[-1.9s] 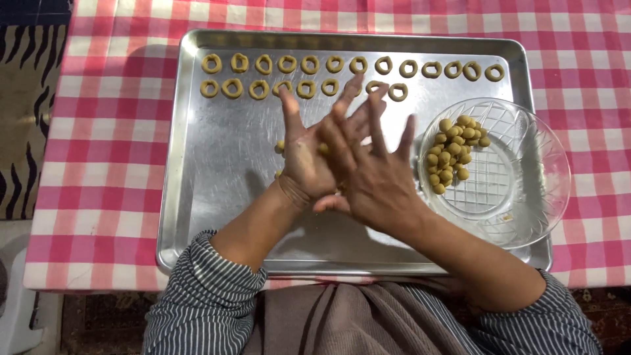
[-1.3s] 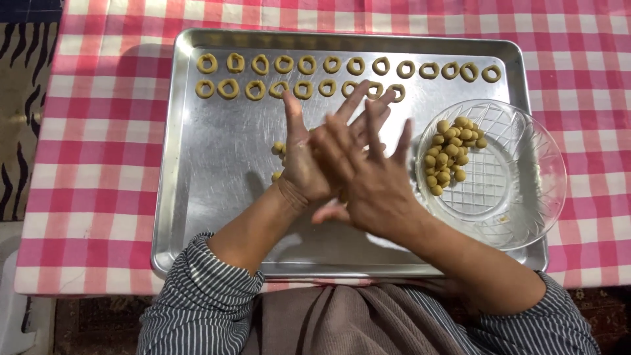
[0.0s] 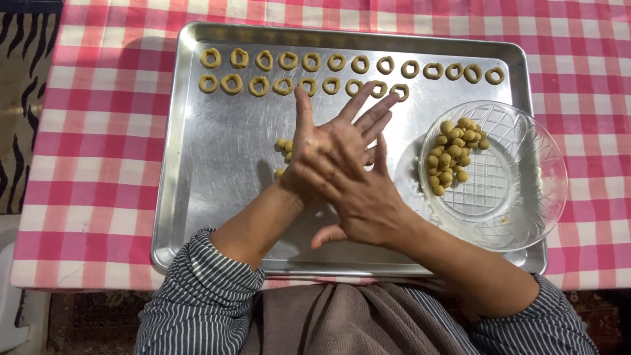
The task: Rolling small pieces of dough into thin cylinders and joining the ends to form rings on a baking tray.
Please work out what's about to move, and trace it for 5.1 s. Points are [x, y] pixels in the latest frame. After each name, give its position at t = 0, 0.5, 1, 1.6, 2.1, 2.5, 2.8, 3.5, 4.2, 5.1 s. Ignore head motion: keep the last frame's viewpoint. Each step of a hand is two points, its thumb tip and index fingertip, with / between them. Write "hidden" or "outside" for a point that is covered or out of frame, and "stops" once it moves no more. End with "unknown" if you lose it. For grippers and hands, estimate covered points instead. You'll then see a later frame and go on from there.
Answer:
yellow dough piece: hidden hidden [318, 144] [322, 148] [306, 159] [319, 149] [329, 141] [354, 122] [365, 128] [357, 129]
left hand: [293, 87]/[372, 79] [286, 90]/[376, 79] [282, 85]/[373, 76] [285, 85]/[381, 77] [282, 83]/[371, 75] [277, 77]/[369, 70] [311, 91]/[385, 87] [357, 103]/[356, 99] [363, 111]/[364, 104] [365, 134]/[365, 115]
right hand: [313, 250]/[294, 164] [325, 215]/[334, 119] [320, 216]/[323, 126] [329, 212]/[329, 119] [313, 221]/[308, 139] [319, 234]/[300, 160] [317, 170]/[326, 157] [351, 146]/[358, 118] [381, 117]/[379, 108] [362, 124]/[371, 120]

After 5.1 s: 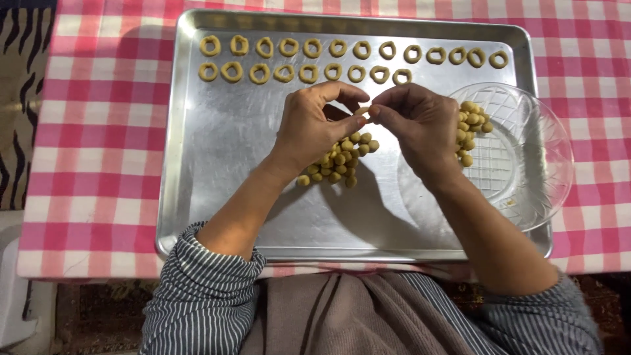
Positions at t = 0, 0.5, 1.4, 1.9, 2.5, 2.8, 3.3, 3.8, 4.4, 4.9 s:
yellow dough piece: [362, 111] [261, 99] [200, 95] stops
left hand: [370, 117]/[369, 99] [271, 98]/[261, 93] [186, 93]/[191, 93] [198, 93]/[198, 99] [200, 95]/[202, 99] [200, 102]/[201, 100] [200, 93]/[200, 80] [237, 52]/[287, 8] [203, 62]/[277, 19] [196, 59]/[270, 27]
right hand: [366, 107]/[375, 104] [271, 93]/[267, 88] [213, 81]/[208, 84] [209, 89]/[209, 89] [213, 87]/[208, 86] [215, 92]/[214, 88] [275, 142]/[275, 136] [263, 137]/[269, 35] [269, 152]/[281, 58] [279, 218]/[248, 126]

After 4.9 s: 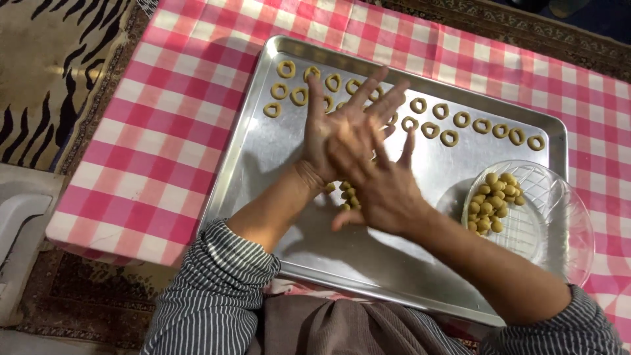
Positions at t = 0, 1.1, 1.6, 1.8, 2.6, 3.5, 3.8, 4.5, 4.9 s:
left hand: [308, 76]/[385, 67] [309, 79]/[389, 74] [315, 86]/[400, 90] [309, 90]/[388, 88] [308, 89]/[388, 88] [313, 89]/[388, 89] [314, 89]/[392, 92] [307, 88]/[383, 84] [339, 97]/[399, 98]
right hand: [331, 233]/[326, 143] [332, 228]/[327, 144] [341, 206]/[353, 117] [337, 222]/[334, 134] [340, 215]/[338, 129] [340, 205]/[343, 118] [342, 207]/[339, 121] [333, 224]/[319, 146] [357, 148]/[360, 138]

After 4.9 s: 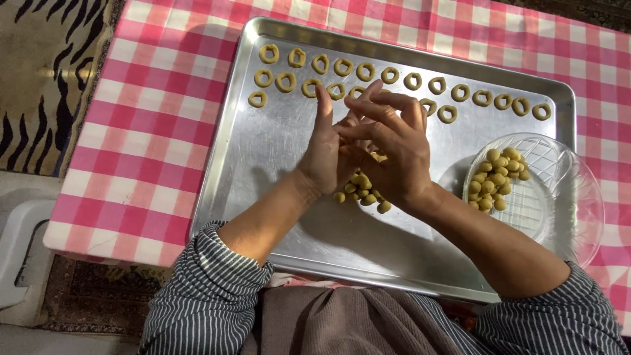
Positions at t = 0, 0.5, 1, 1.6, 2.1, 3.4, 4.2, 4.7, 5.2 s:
yellow dough piece: hidden [374, 109] [363, 105] [370, 115] [351, 104] [281, 109] stops
left hand: [317, 87]/[384, 82] [376, 108]/[378, 101] [357, 89]/[352, 79] [366, 108]/[370, 100] [348, 100]/[345, 90] [267, 115]/[277, 110] [308, 63]/[377, 51] [294, 74]/[358, 41] [281, 71]/[356, 42]
right hand: [342, 139]/[343, 129] [404, 105]/[387, 86] [381, 111]/[384, 100] [373, 106]/[378, 94] [344, 99]/[350, 91] [286, 97]/[285, 102] [352, 131]/[344, 123] [334, 188]/[360, 95] [318, 225]/[321, 136]

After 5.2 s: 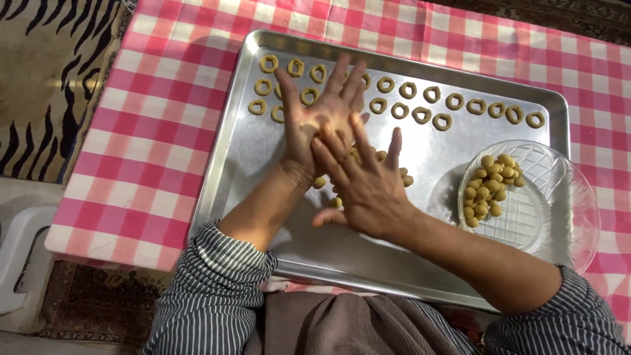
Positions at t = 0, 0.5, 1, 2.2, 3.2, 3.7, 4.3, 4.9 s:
yellow dough piece: [342, 125] [339, 125] [344, 127] hidden [334, 138] hidden hidden hidden
left hand: [276, 78]/[347, 51] [290, 80]/[379, 67] [301, 80]/[384, 73] [309, 85]/[385, 83] [301, 79]/[388, 72] [292, 82]/[377, 66] [293, 80]/[372, 66] [290, 77]/[372, 63]
right hand: [312, 227]/[314, 139] [327, 199]/[336, 101] [335, 189]/[344, 98] [315, 228]/[303, 145] [336, 195]/[333, 102] [329, 212]/[320, 122] [319, 240]/[303, 161] [321, 218]/[304, 137]

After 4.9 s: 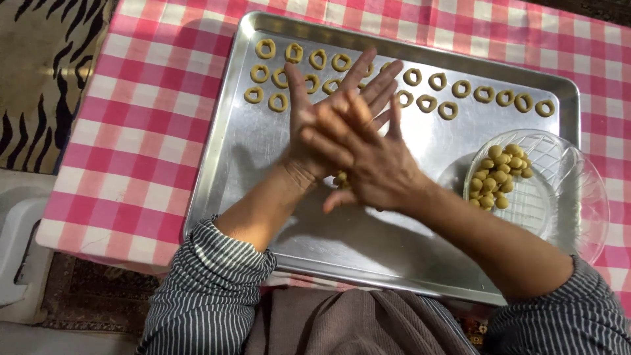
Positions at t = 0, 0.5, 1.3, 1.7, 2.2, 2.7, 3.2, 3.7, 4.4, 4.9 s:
yellow dough piece: hidden hidden [365, 94] [370, 99] [347, 102] [307, 98] [301, 109] [304, 110] hidden hidden
left hand: [286, 63]/[374, 48] [343, 79]/[398, 95] [357, 76]/[355, 60] [368, 84]/[368, 73] [340, 93]/[343, 89] [304, 91]/[303, 84] [296, 102]/[290, 95] [293, 108]/[290, 117] [251, 55]/[318, 27] [270, 70]/[347, 45]
right hand: [321, 214]/[302, 129] [363, 109]/[370, 108] [374, 109]/[379, 96] [382, 92]/[382, 84] [354, 93]/[354, 83] [307, 87]/[308, 89] [302, 102]/[304, 99] [309, 98]/[303, 101] [304, 130]/[298, 119] [300, 194]/[322, 97]

